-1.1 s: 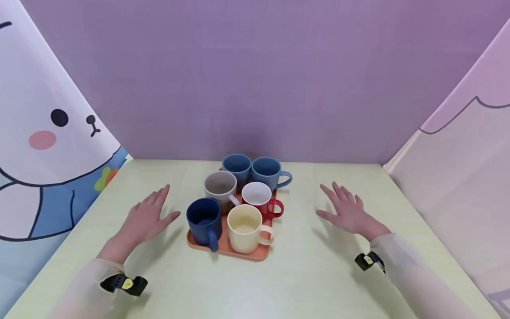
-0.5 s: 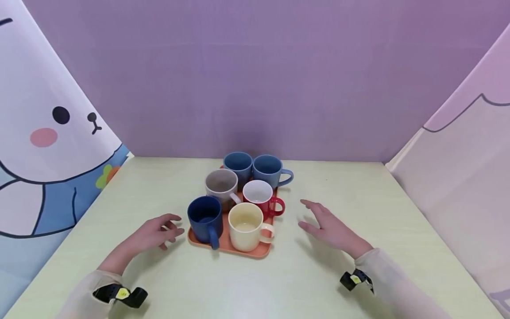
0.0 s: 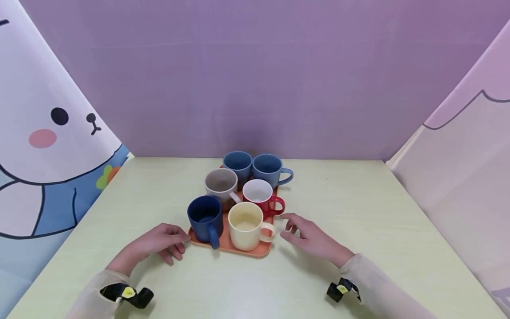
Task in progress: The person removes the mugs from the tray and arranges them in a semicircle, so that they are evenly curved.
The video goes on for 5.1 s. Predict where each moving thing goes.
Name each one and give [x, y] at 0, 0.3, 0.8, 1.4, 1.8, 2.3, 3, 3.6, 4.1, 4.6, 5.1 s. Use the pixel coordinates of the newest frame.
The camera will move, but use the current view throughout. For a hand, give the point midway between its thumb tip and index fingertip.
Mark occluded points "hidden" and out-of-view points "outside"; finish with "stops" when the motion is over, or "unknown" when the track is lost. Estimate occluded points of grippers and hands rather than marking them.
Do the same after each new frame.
cream mug: [245, 226] [245, 226] [245, 226] [246, 226] [247, 226] [248, 226] [259, 224] [285, 224] [302, 217] [315, 209] [323, 200]
right hand: [278, 227] [269, 232] [264, 234] [265, 232] [268, 228] [271, 227] [282, 228] [309, 227] [325, 221] [336, 215] [344, 205]

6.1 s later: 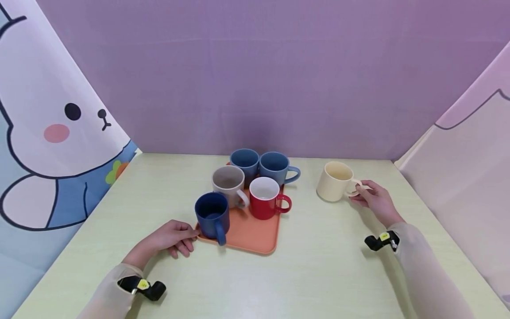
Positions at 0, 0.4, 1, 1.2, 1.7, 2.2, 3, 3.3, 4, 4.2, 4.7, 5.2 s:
right hand: [353, 187] [349, 182] [352, 176] [355, 178] [354, 183] [340, 193] [308, 205] [299, 208] [285, 209] stops

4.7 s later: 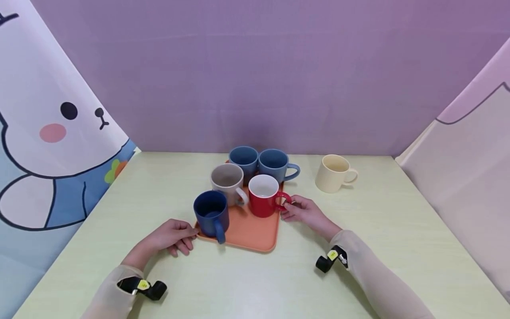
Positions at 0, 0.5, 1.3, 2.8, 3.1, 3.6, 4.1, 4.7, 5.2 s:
red mug with white interior: [264, 195] [263, 196] [270, 190] [307, 192] [314, 193] [329, 194] [343, 193] [353, 192] [355, 190]
right hand: [283, 207] [283, 207] [290, 204] [326, 207] [334, 209] [347, 210] [361, 211] [371, 210] [371, 210]

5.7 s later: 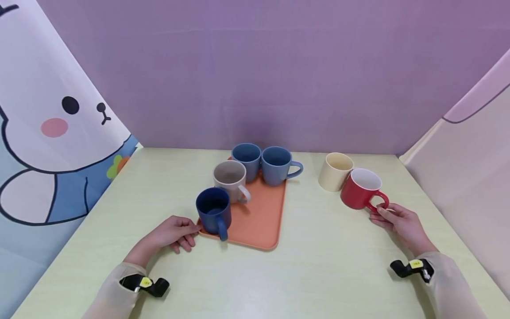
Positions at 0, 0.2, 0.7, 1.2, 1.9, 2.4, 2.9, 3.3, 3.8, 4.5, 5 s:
right hand: [377, 208] [376, 208] [377, 208] [386, 206] [379, 206] [357, 208] [337, 208] [323, 204] [311, 196] [301, 181] [298, 172]

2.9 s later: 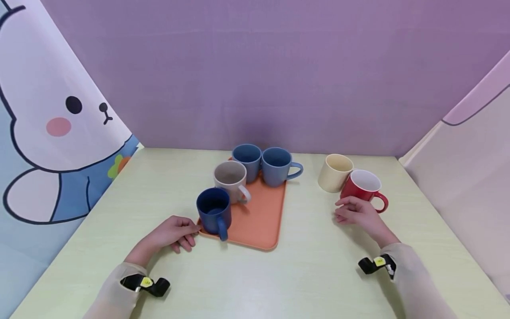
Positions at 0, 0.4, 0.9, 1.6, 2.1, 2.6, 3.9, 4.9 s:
right hand: [337, 209] [322, 205] [311, 197] [301, 182] [298, 172] [293, 168] [293, 171] [300, 171]

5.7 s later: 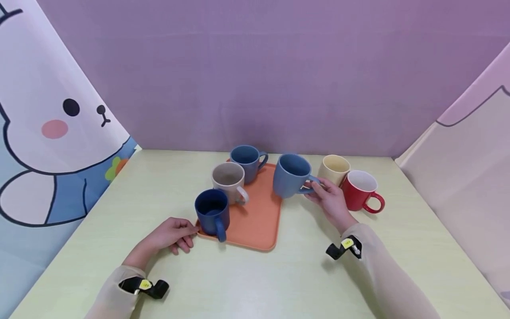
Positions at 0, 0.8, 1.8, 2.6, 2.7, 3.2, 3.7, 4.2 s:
light blue mug: [292, 175] [312, 190] [341, 208] [360, 213] [364, 213] [373, 214] stops
right hand: [310, 181] [332, 195] [363, 217] [384, 225] [387, 226] [397, 228] stops

